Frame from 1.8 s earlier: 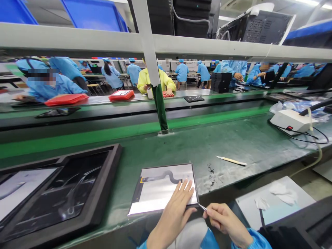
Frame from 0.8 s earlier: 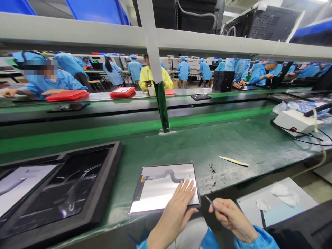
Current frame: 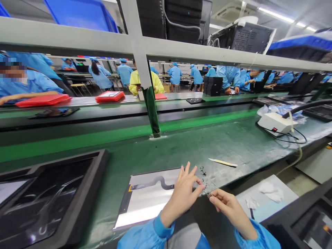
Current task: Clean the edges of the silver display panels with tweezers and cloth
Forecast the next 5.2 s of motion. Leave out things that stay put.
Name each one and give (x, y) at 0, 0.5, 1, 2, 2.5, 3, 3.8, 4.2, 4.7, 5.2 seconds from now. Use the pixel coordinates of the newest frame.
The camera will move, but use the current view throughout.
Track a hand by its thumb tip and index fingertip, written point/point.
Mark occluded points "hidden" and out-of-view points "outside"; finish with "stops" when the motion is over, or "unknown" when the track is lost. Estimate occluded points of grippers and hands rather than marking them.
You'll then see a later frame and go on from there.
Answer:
metal tweezers: (212, 197) (211, 203) (201, 216) (199, 216) (199, 214) (199, 216) (199, 213) (203, 205) (212, 192) (222, 176)
left hand: (201, 186)/(200, 187) (199, 169)/(201, 173) (187, 213)/(189, 193) (183, 211)/(189, 195) stops
right hand: (208, 195)/(210, 202) (211, 206)/(208, 206) (202, 220)/(198, 218) (204, 219)/(199, 220) (196, 212)/(201, 222) (198, 214)/(200, 223) (199, 209)/(200, 220) (202, 200)/(202, 211) (211, 189)/(210, 197) (224, 175)/(221, 183)

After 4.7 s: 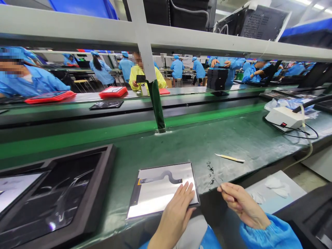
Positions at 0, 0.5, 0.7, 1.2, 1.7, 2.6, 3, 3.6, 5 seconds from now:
metal tweezers: (220, 187) (232, 172) (239, 169) (251, 162) (239, 165) (203, 194) (203, 194) (200, 197) (208, 192)
left hand: (190, 204)/(197, 191) (190, 204)/(196, 192) (189, 203)/(196, 192) (190, 204)/(196, 192) (196, 191)/(198, 189) (193, 181)/(196, 187) (194, 182)/(197, 187) (190, 188)/(194, 192) (198, 183)/(200, 181)
right hand: (220, 184)/(218, 191) (235, 171)/(231, 178) (240, 166)/(235, 174) (253, 159)/(245, 166) (240, 164)/(234, 171) (202, 191)/(206, 202) (202, 191)/(207, 201) (202, 194)/(201, 207) (210, 190)/(206, 200)

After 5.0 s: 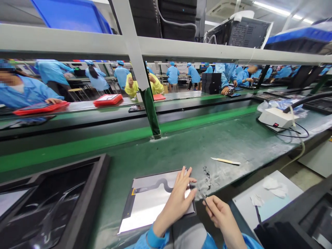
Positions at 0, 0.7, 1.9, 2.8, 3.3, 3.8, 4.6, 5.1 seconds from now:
silver display panel with flex cable: (157, 200) (157, 200) (148, 209) stops
metal tweezers: (204, 199) (223, 194) (191, 229) (189, 226) (189, 225) (191, 223) (193, 227) (192, 228)
left hand: (194, 189)/(196, 186) (202, 172)/(203, 174) (167, 239)/(177, 221) stops
right hand: (207, 196)/(203, 207) (225, 194)/(224, 205) (194, 230)/(190, 230) (193, 227)/(188, 231) (190, 223)/(191, 235) (191, 220)/(194, 234) (193, 225)/(190, 227) (193, 227)/(189, 228)

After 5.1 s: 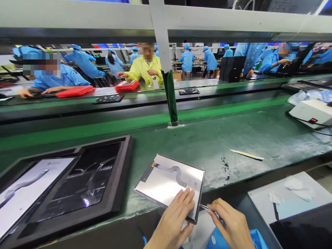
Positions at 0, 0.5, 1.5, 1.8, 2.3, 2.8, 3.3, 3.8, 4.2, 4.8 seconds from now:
metal tweezers: (210, 210) (210, 204) (221, 187) (229, 177) (241, 155) (251, 139) (252, 134) (218, 167) (209, 194) (205, 194)
left hand: (187, 216)/(197, 201) (188, 216)/(197, 201) (186, 216)/(197, 201) (187, 216)/(197, 201) (186, 215)/(196, 202) (185, 215)/(195, 201) (195, 227)/(195, 204) (197, 179)/(200, 183) (202, 176)/(204, 180) (200, 177)/(204, 184)
right hand: (211, 210)/(207, 210) (211, 205)/(209, 210) (222, 185)/(220, 192) (227, 174)/(226, 180) (237, 154)/(236, 159) (251, 138)/(249, 142) (254, 135)/(253, 140) (219, 164)/(216, 173) (208, 192)/(206, 198) (205, 192)/(205, 201)

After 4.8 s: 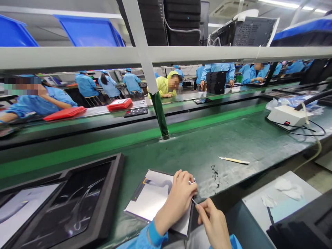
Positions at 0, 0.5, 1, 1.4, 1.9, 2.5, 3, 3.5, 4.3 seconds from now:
metal tweezers: (198, 206) (197, 206) (199, 207) (198, 203) (204, 197) (218, 179) (224, 169) (227, 164) (201, 188)
left hand: (191, 189)/(196, 195) (193, 192)/(197, 198) (192, 196)/(197, 201) (186, 195)/(190, 185) (186, 199)/(191, 185) (187, 199)/(192, 184) (186, 199)/(192, 185) (186, 199)/(191, 186) (188, 184)/(191, 187)
right hand: (196, 203)/(199, 214) (197, 204)/(198, 215) (196, 206)/(196, 217) (200, 203)/(199, 213) (206, 197)/(203, 206) (219, 178)/(216, 186) (226, 169)/(225, 177) (229, 165)/(228, 173) (199, 186)/(202, 194)

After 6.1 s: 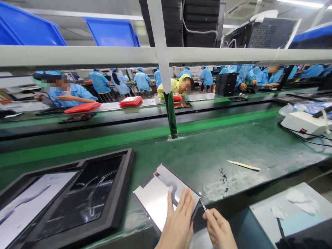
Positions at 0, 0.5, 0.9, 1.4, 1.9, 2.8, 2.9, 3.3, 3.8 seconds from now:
silver display panel with flex cable: (167, 199) (172, 195) stops
metal tweezers: (204, 208) (211, 215) (220, 212) (227, 207) (204, 206) (200, 214) (201, 218) stops
left hand: (183, 218)/(195, 198) (169, 227)/(193, 203) (166, 225)/(191, 204) (167, 224)/(190, 204) (192, 208)/(195, 213) (188, 209)/(193, 215) (189, 211)/(195, 218) (190, 207)/(197, 197) (190, 217)/(196, 199)
right hand: (208, 210)/(204, 220) (216, 218)/(213, 230) (225, 214)/(220, 227) (229, 207)/(223, 219) (207, 206)/(207, 218) (203, 217)/(201, 225) (203, 219)/(201, 227) (203, 219)/(201, 228) (205, 215)/(201, 231)

